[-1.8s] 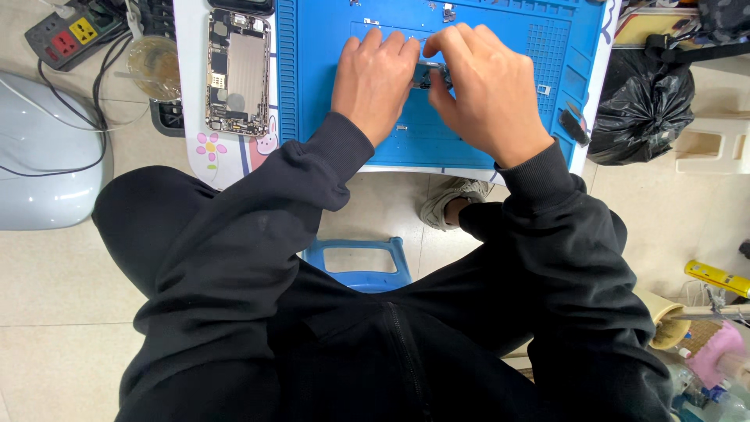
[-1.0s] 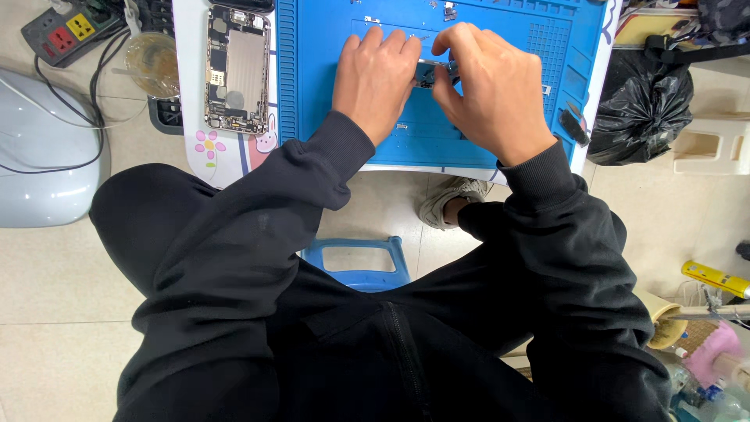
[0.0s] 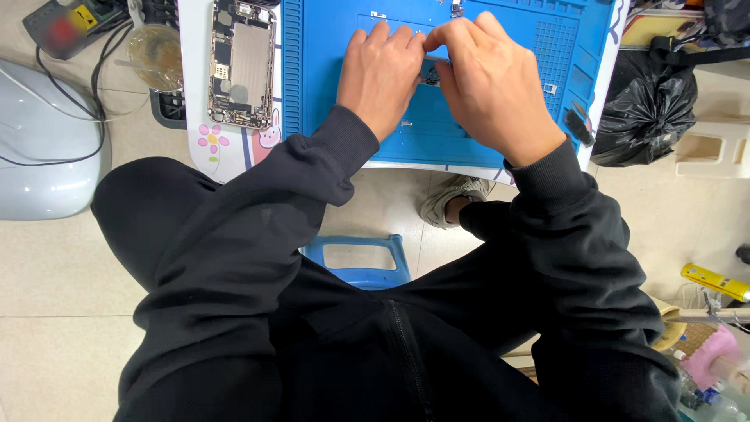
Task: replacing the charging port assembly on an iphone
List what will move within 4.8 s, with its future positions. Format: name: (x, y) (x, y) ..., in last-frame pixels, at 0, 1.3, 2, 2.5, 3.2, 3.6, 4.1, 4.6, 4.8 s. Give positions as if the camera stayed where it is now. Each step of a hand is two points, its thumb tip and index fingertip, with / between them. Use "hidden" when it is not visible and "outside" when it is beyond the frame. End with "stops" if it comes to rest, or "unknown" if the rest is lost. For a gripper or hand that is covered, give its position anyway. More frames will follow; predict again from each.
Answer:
right hand: (448, 53)/(440, 45) (438, 52)/(463, 52) (443, 62)/(480, 63) (435, 63)/(467, 60) (434, 56)/(461, 46) (446, 30)/(460, 34) (441, 47)/(447, 40) (432, 47)/(447, 49) (447, 56)/(439, 32)

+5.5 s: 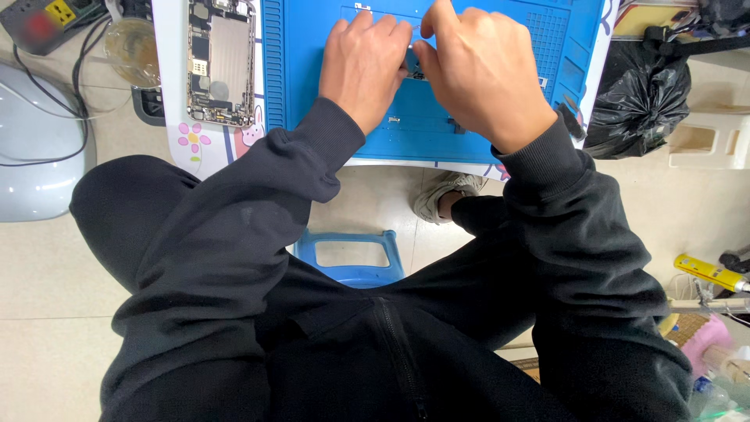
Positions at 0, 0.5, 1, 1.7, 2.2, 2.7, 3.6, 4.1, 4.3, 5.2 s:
right hand: (430, 41)/(436, 28) (426, 36)/(443, 26) (437, 59)/(421, 31) (444, 53)/(439, 31) (456, 49)/(455, 38) (452, 47)/(453, 37) (454, 46)/(453, 39) (446, 45)/(449, 33) (450, 61)/(444, 35) (439, 48)/(449, 33)

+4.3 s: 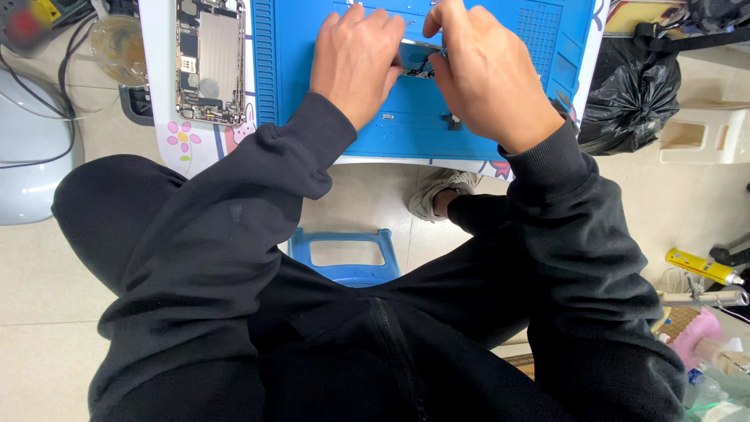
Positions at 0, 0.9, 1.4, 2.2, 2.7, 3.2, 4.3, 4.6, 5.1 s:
slim blue precision screwdriver: hidden hidden (446, 53) hidden hidden (450, 52) (588, 10) (577, 29) (563, 29)
right hand: (443, 58)/(436, 31) (431, 45)/(441, 29) (440, 50)/(442, 30) (436, 49)/(440, 32) (434, 46)/(439, 35) (438, 43)/(443, 42) (594, 10)/(591, 12) (565, 26)/(569, 20) (554, 26)/(551, 10)

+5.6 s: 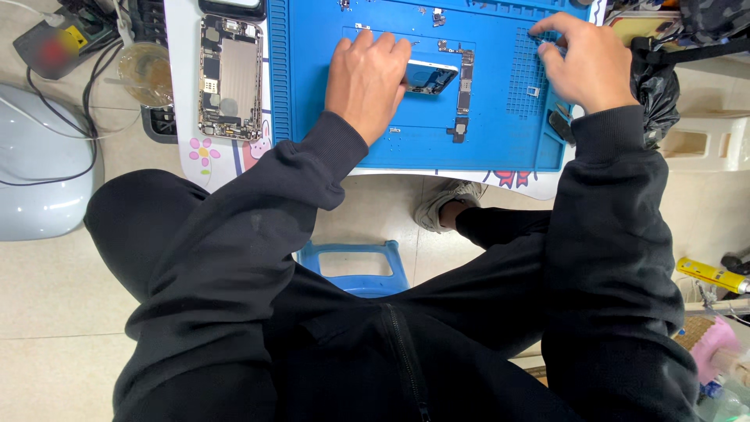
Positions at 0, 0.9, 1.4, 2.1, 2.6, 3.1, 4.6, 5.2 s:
teal and grey precision screwdriver: (558, 42) (513, 43) (493, 79) (449, 65) (448, 66) (447, 66) hidden (438, 66)
right hand: (546, 44)/(536, 31) (510, 48)/(500, 26) (477, 73)/(479, 77) (430, 65)/(439, 68) (429, 65)/(438, 70) (431, 66)/(438, 68) (430, 65)/(425, 51) (433, 68)/(425, 47)

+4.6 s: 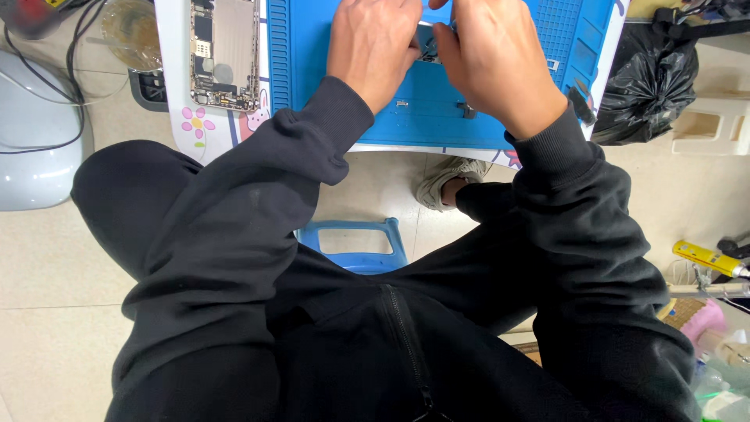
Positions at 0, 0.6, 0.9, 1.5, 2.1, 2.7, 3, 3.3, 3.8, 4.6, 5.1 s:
right hand: (449, 30)/(445, 12) (452, 33)/(446, 8) (442, 15)/(450, 8) (449, 28)/(445, 2) (447, 26)/(444, 4) (446, 23)/outside (447, 36)/(441, 9) (447, 22)/(449, 8) (441, 20)/(443, 3) (441, 31)/(438, 9) (444, 37)/(442, 13)

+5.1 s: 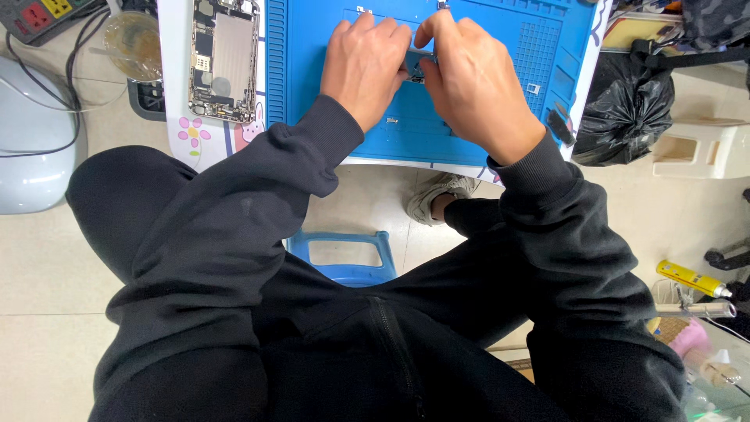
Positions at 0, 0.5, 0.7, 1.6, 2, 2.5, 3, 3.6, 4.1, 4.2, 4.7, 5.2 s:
left hand: (402, 64)/(394, 53) (401, 65)/(392, 57) (392, 61)/(393, 55) (377, 48)/(389, 59) (371, 45)/(383, 58) (380, 51)/(384, 58) (391, 57)/(389, 59) (393, 60)/(392, 61) (392, 57)/(393, 53) (393, 58)/(390, 58) (394, 60)/(392, 53) (398, 67)/(394, 54)
right hand: (430, 60)/(428, 39) (430, 40)/(456, 76) (417, 53)/(451, 86) (420, 69)/(447, 58) (432, 45)/(435, 58) (416, 66)/(458, 74) (431, 75)/(449, 87) (417, 36)/(426, 43) unknown

